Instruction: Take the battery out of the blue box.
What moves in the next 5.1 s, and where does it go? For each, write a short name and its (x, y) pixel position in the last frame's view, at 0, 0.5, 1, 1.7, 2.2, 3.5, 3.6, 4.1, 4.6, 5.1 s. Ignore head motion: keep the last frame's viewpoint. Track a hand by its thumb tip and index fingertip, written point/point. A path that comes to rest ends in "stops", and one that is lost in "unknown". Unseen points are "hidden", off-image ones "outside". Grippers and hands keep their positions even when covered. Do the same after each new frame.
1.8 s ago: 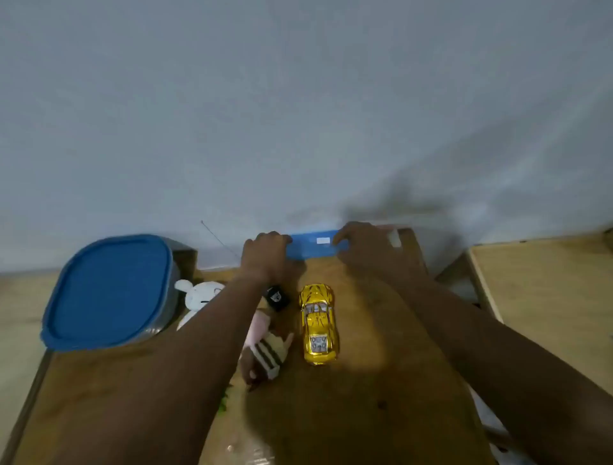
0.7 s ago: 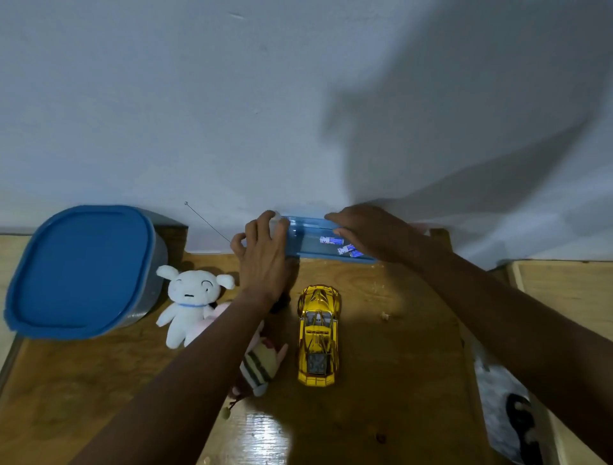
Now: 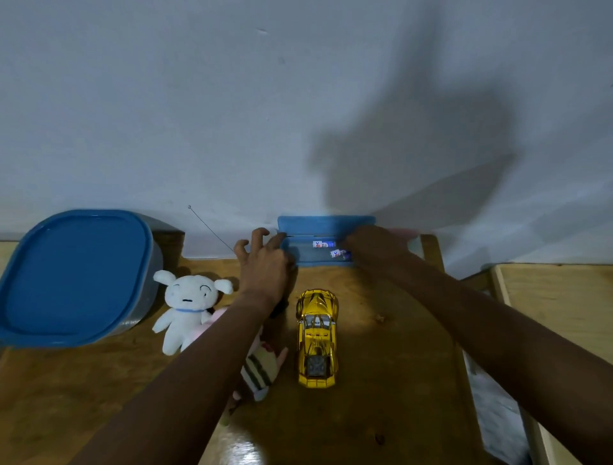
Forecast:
bunch of three blue-white batteries: (333, 250) (320, 249) (314, 254) (323, 246) (338, 277) (344, 275) stops
left hand: (294, 264)/(292, 259) (293, 264)/(292, 260) (293, 262)/(291, 254) (292, 261)/(288, 244) (292, 263)/(287, 244) (294, 262)/(291, 244) (296, 256)/(295, 241) (299, 252)/(297, 237) (308, 280)/(299, 237) (273, 287)/(274, 274)
right hand: (354, 254)/(348, 255) (329, 254)/(326, 245) (333, 245)/(328, 247) (319, 251)/(318, 251) (337, 283)/(334, 275) (360, 260)/(362, 251) (361, 258)/(362, 248) (364, 262)/(364, 251) (374, 270)/(367, 254) (341, 282)/(335, 264)

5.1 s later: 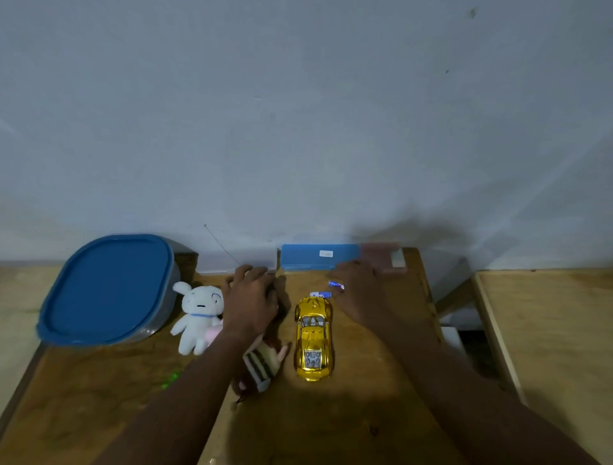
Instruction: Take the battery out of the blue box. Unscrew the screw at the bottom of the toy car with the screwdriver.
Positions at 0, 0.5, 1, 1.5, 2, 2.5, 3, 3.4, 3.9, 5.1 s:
clear plastic box: (235, 260) (235, 260) (210, 257) (208, 256) (192, 248) (198, 249) (191, 253) (199, 313) stops
black-handled screwdriver: hidden hidden hidden hidden (239, 259) (239, 259) (249, 263) (267, 271) (350, 325) (275, 309)
gold toy car: (313, 337) (313, 337) (313, 337) (313, 337) (313, 337) (313, 337) (313, 337) (313, 337) (316, 339) (242, 319)
left hand: (273, 291)/(274, 281) (209, 282)/(209, 266) (207, 271)/(212, 259) (212, 274)/(210, 249) (197, 275)/(190, 245) (205, 278)/(214, 276) (206, 280)/(214, 275) (190, 297)/(198, 277) (313, 335)/(297, 309) (228, 319)/(260, 309)
right hand: (332, 287)/(327, 272) (267, 267)/(262, 266) (241, 284)/(244, 256) (260, 273)/(262, 268) (244, 251)/(250, 249) (246, 250)/(250, 250) (258, 265)/(255, 260) (266, 280)/(270, 275) (339, 331)/(340, 328) (271, 302)/(272, 308)

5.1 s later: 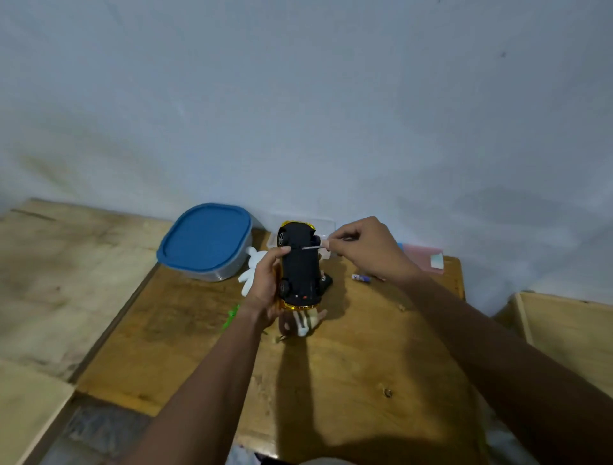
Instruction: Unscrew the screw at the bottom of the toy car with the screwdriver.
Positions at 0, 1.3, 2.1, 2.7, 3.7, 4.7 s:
black-handled screwdriver: (328, 245) (335, 238) (343, 218) (344, 221) (344, 231) (347, 225)
gold toy car: (299, 265) (310, 259) (312, 253) (316, 253) (321, 259) (321, 259)
black battery cover: (301, 266) (311, 261) (313, 253) (318, 254) (323, 258) (323, 259)
left hand: (293, 251)/(314, 257) (306, 244)/(321, 248) (307, 233)/(319, 238) (311, 234)/(321, 239) (317, 240)/(326, 245) (316, 240)/(325, 246)
right hand: (326, 241)/(326, 246) (333, 214)/(338, 224) (335, 219)/(326, 191) (332, 221)/(325, 188) (339, 209)/(340, 191) (339, 225)/(329, 187)

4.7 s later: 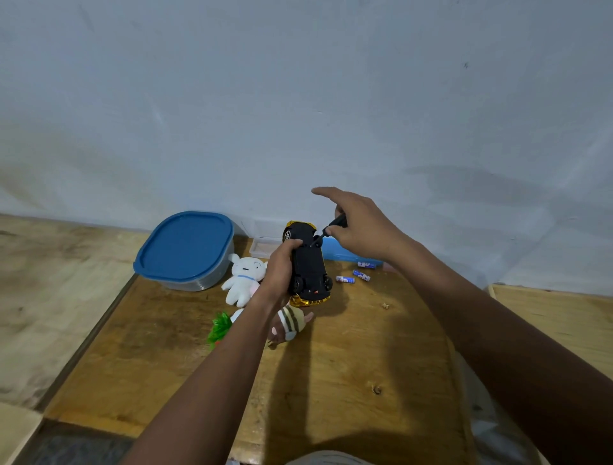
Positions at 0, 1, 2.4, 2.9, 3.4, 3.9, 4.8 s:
black-handled screwdriver: (332, 226) (333, 224) (332, 262) (330, 266) (361, 302) (364, 306) (412, 329)
gold toy car: (306, 263) (307, 266) (312, 285) (314, 289) (308, 310) (309, 313) (351, 326)
black battery cover: (308, 262) (309, 265) (313, 283) (314, 288) (309, 309) (310, 312) (352, 325)
left hand: (301, 244)/(311, 249) (300, 247)/(311, 250) (306, 265)/(321, 269) (308, 269)/(323, 273) (304, 291)/(315, 295) (304, 294)/(314, 296) (349, 305)/(360, 312)
right hand: (324, 227)/(313, 190) (317, 226)/(315, 199) (319, 266)/(320, 259) (321, 266)/(322, 266) (355, 306)/(356, 316) (359, 309)/(359, 315) (405, 331)/(405, 341)

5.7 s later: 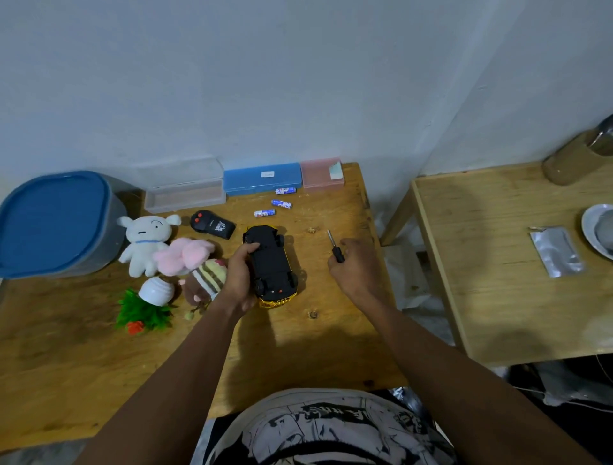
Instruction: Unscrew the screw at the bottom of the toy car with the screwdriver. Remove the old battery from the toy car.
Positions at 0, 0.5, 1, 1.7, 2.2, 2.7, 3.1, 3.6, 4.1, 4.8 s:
black-handled screwdriver: (336, 251) (327, 260) (313, 272) stops
gold toy car: (269, 266) (260, 268) (237, 263) (211, 261) (216, 265) (223, 251) (223, 247) (222, 252) (226, 255) (231, 267)
black battery cover: (270, 265) (253, 270) (215, 271) (249, 254) (240, 279) stops
blue-white AA battery: hidden hidden hidden (207, 252) (213, 257) (224, 244) (219, 240) (215, 245) (245, 236) hidden
blue-white AA battery: hidden hidden hidden (210, 260) (216, 265) (226, 253) (222, 248) (216, 252) (226, 249) (221, 259)
blue-white AA battery: hidden hidden hidden (213, 268) (220, 273) (231, 260) (229, 257) (224, 259) (227, 257) (235, 264)
left hand: (259, 248)/(278, 247) (243, 251)/(266, 251) (212, 247)/(239, 243) (189, 248)/(219, 245) (194, 253)/(223, 247) (206, 239)/(220, 241) (201, 235)/(225, 231) (202, 240)/(228, 232) (206, 226)/(234, 228) (226, 242)/(239, 246)
right hand: (331, 255)/(339, 248) (300, 251)/(300, 233) (230, 271)/(227, 241) (270, 244)/(261, 236) (243, 242)/(243, 234) (230, 242)/(232, 226) (223, 246)/(232, 226) (224, 250)/(226, 242) (230, 240)/(216, 238) (222, 261)/(191, 255)

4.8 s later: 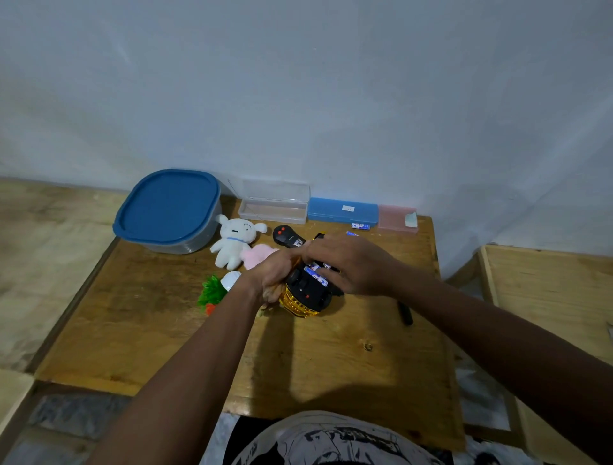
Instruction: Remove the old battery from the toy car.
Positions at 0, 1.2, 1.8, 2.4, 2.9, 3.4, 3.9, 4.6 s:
gold toy car: (311, 278) (306, 258) (310, 257) (311, 270) (316, 296) (333, 314) stops
blue-white AA battery: (318, 266) (345, 275) (346, 260) (347, 271) hidden hidden hidden hidden
blue-white AA battery: (315, 276) (308, 263) (314, 264) (317, 273) (364, 284) (364, 306) (365, 304) (361, 269)
left hand: (316, 254)/(320, 262) (299, 235)/(316, 244) (312, 236)/(314, 231) (304, 246)/(312, 254) (306, 273)/(314, 275) (324, 295)/(329, 293) (322, 293)/(312, 281) (331, 237)/(334, 227)
right hand: (317, 268)/(297, 255) (329, 255)/(331, 260) (319, 259)/(324, 256) (324, 276)/(322, 269) (363, 268)/(351, 270) (354, 285)/(350, 290) (354, 285)/(351, 289) (355, 249)/(350, 252)

